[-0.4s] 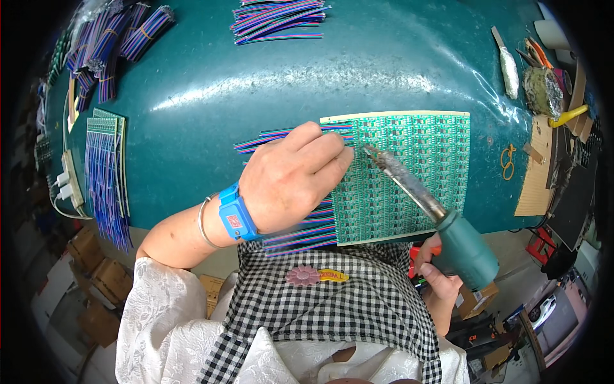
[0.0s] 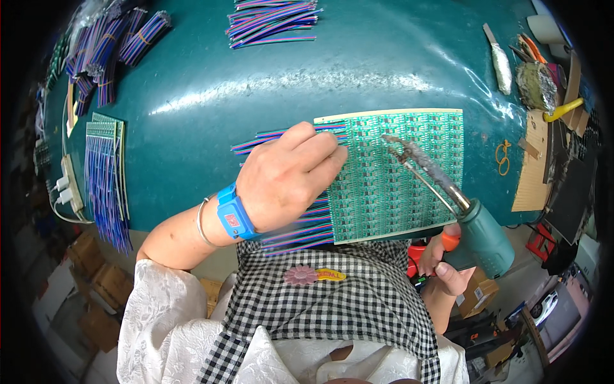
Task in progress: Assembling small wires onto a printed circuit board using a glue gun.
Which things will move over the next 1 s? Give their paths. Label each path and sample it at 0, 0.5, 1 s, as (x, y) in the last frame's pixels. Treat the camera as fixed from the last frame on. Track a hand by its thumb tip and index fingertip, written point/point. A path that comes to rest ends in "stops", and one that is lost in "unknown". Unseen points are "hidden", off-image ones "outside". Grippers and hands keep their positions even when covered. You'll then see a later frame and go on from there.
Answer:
green soldering gun with orange trigger: (472, 228) (568, 205) (532, 216)
left hand: (316, 174)/(338, 151) (316, 155)/(339, 145) (272, 322)/(287, 346)
right hand: (438, 269)/(446, 217) (550, 222)/(556, 187) (535, 230)/(531, 203)

